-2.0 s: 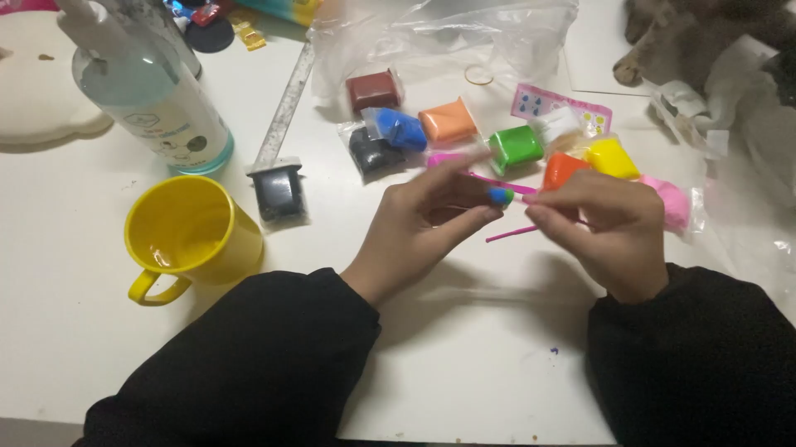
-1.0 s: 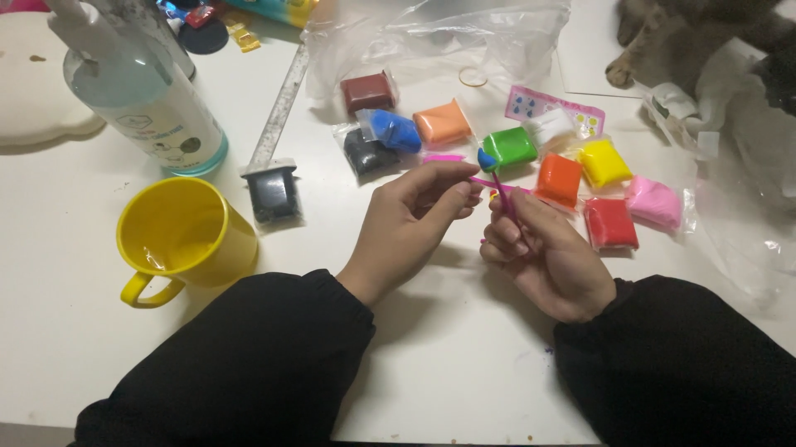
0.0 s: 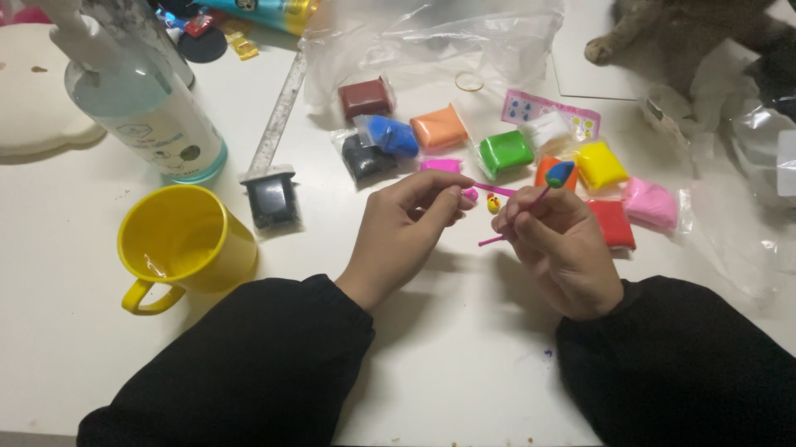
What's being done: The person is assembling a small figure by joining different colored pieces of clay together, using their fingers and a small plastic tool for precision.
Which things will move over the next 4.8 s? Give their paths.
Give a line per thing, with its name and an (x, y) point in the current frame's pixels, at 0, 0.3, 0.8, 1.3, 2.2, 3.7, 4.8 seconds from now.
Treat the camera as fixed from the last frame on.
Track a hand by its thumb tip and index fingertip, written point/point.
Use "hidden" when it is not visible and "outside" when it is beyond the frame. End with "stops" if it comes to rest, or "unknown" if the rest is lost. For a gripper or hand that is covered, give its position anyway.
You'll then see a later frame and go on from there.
blue and green clay piece: (560, 174) (561, 190) (481, 252) (531, 156) (552, 150) (444, 184) hidden
thin pink sculpting tool: (532, 206) hidden hidden hidden (541, 191) (482, 217) outside
left hand: (458, 192)/(475, 184) (461, 191)/(473, 183) (454, 191)/(471, 186) (453, 192)/(470, 187) (452, 191)/(469, 187) (465, 189)/(474, 185) (452, 181)/(443, 147)
right hand: (520, 219)/(521, 200) (523, 217)/(519, 193) (489, 249)/(482, 234) (538, 207)/(524, 195) (535, 217)/(514, 212) (489, 239)/(467, 215) outside

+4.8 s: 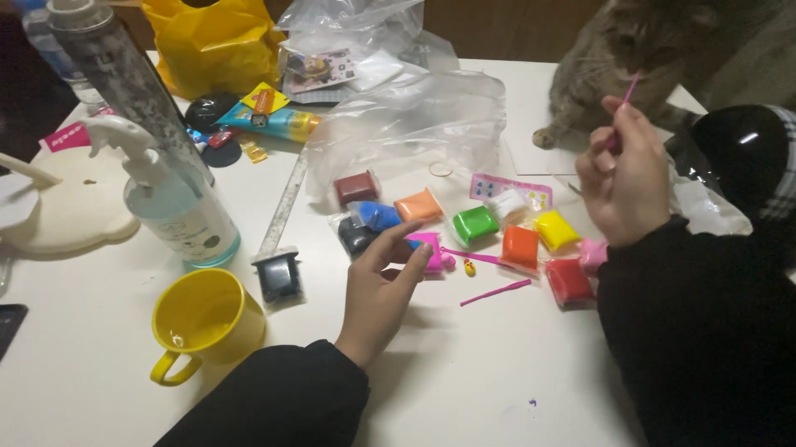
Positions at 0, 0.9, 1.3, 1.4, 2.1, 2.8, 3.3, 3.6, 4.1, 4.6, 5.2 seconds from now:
thin pink sculpting tool: (623, 107) (502, 225) (489, 230) (496, 226) (509, 224) (527, 216) (566, 212) (574, 211) (482, 266) (482, 304) (482, 304)
brown clay packet: (356, 189) (356, 189) (356, 189) (356, 189) (356, 189) (356, 189) (356, 189) (367, 184) (413, 242) (441, 282) (453, 263)
blue clay packet: (378, 217) (378, 217) (378, 217) (378, 217) (378, 217) (378, 217) (386, 230) (377, 237) stops
left hand: (427, 249)/(419, 223) (465, 295)/(463, 282) (462, 295)/(457, 275) (453, 291)/(449, 272) (314, 204)/(324, 196) (371, 258)/(338, 198) (369, 220)/(378, 203) (382, 189)/(364, 189) (400, 211)/(410, 234) (438, 267)/(441, 273) (439, 273)/(422, 231)
right hand: (626, 108)/(611, 100) (507, 231)/(489, 224) (493, 235)/(477, 231) (498, 230)/(483, 231) (518, 225)/(507, 239) (540, 214)/(527, 229) (572, 213)/(560, 233) (573, 212)/(556, 228) (491, 279)/(481, 272) (478, 261)/(459, 259) (469, 276)/(464, 264)

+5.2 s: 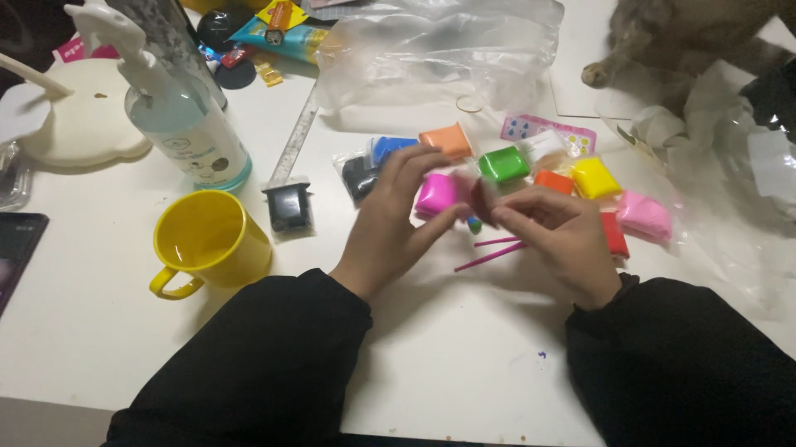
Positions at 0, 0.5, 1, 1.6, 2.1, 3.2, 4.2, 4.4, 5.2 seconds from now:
thin pink sculpting tool: (491, 257) (491, 257) (491, 257) (491, 257) (491, 257) hidden (540, 262) (575, 250) (537, 256)
brown clay packet: (480, 200) (490, 189) (474, 201) (464, 223) (462, 215) (457, 213) (470, 238) (469, 230) (468, 230)
left hand: (465, 207)/(449, 159) (478, 233)/(474, 232) (482, 238)/(456, 250) (488, 240)/(457, 231) (485, 237)/(460, 177) (471, 229)/(478, 192) (492, 267)/(497, 209) (488, 257)/(492, 208) (487, 255)/(495, 208)
right hand: (496, 216)/(492, 203) (483, 236)/(485, 227) (476, 243)/(480, 242) (495, 220)/(498, 225) (525, 194)/(518, 194) (573, 172)/(587, 149) (520, 259)/(521, 249) (546, 240)/(550, 243) (520, 264)/(517, 247)

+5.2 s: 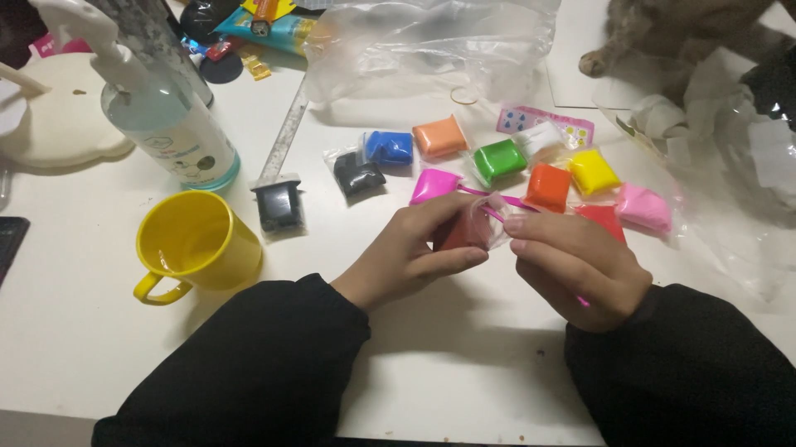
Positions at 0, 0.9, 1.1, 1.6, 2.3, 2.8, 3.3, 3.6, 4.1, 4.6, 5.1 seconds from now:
thin pink sculpting tool: (536, 256) (546, 244) (544, 242) (559, 229) (539, 211) (547, 194) hidden hidden hidden hidden hidden
brown clay packet: (464, 228) (462, 227) (462, 226) (462, 230) (464, 234) (467, 242) (467, 237) (466, 243) (470, 246) (469, 241) (471, 240)
left hand: (484, 254)/(492, 205) (480, 249)/(481, 221) (480, 250)/(481, 211) (481, 254)/(487, 203) (486, 263)/(495, 206) (486, 271)/(498, 221) (485, 268)/(495, 218) (486, 270)/(497, 231) (489, 274)/(494, 227) (489, 271)/(486, 215) (489, 269)/(486, 218)
right hand: (519, 263)/(516, 246) (529, 241)/(523, 233) (530, 234)/(519, 233) (534, 218)/(532, 215) (537, 218)/(536, 206) (540, 200)/(530, 188) (623, 186)/(621, 182) (518, 236)/(496, 221) (496, 242)/(491, 221) (499, 236)/(491, 217) (510, 220)/(499, 216)

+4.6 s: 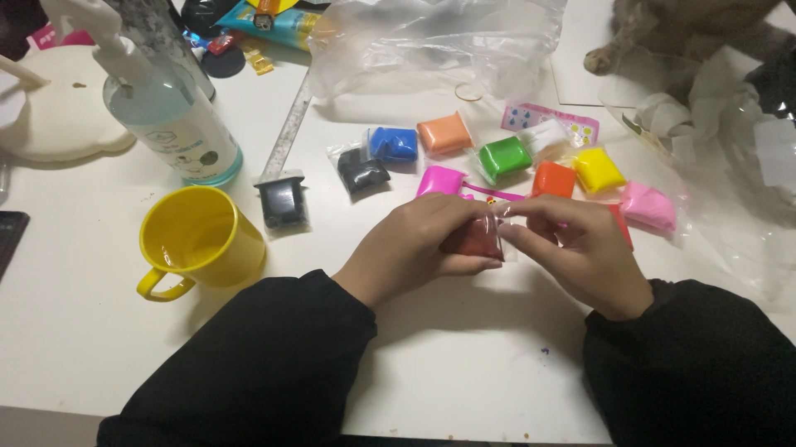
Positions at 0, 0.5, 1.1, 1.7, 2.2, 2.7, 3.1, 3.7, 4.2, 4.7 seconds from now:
brown clay packet: (475, 238) (477, 237) (447, 194) (460, 216) (489, 239) (492, 241) (491, 254) (485, 283) (481, 263) (469, 255)
left hand: (495, 269)/(492, 212) (495, 267)/(493, 215) (481, 214)/(454, 160) (497, 245)/(464, 192) (469, 205)/(473, 215) (457, 224)/(463, 219) (462, 236)/(475, 226) (474, 256)/(483, 249) (466, 238)/(475, 230) (454, 231)/(463, 230)
right hand: (505, 234)/(497, 215) (516, 217)/(505, 214) (484, 263)/(477, 252) (494, 229)/(494, 199) (512, 208)/(502, 198) (506, 217)/(505, 214) (503, 234)/(501, 230) (496, 263)/(491, 259) (487, 241)/(481, 235) (487, 240)/(482, 231)

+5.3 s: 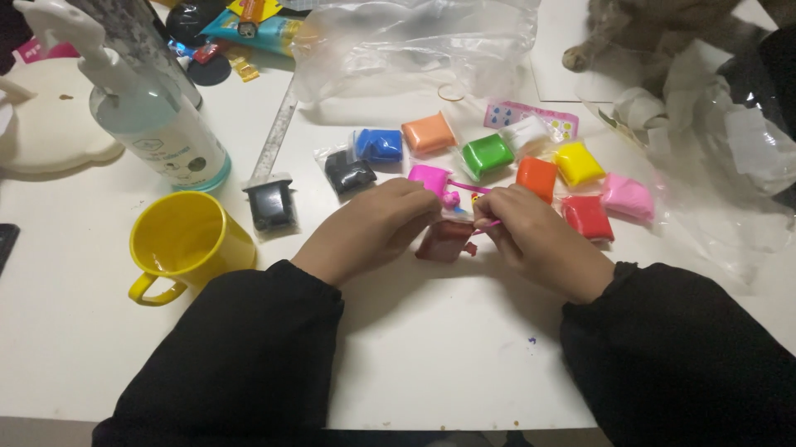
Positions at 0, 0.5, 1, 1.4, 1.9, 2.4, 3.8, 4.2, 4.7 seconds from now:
brown clay packet: (444, 240) (445, 247) (445, 263) (391, 232) (382, 240) (382, 240) (454, 249) (454, 240) (455, 238)
left hand: (426, 218)/(443, 208) (432, 229)/(454, 204) (443, 237)/(458, 219) (396, 202)/(402, 199) (384, 181)/(388, 167) (355, 210)/(345, 211) (437, 229)/(436, 225) (442, 216)/(436, 207) (442, 211)/(439, 207)
right hand: (480, 225)/(481, 224) (483, 223)/(478, 217) (467, 232)/(465, 229) (473, 247)/(465, 233) (480, 244)/(464, 234) (484, 253)/(463, 244) (469, 229)/(468, 223) (476, 217)/(471, 216) (484, 208)/(479, 211)

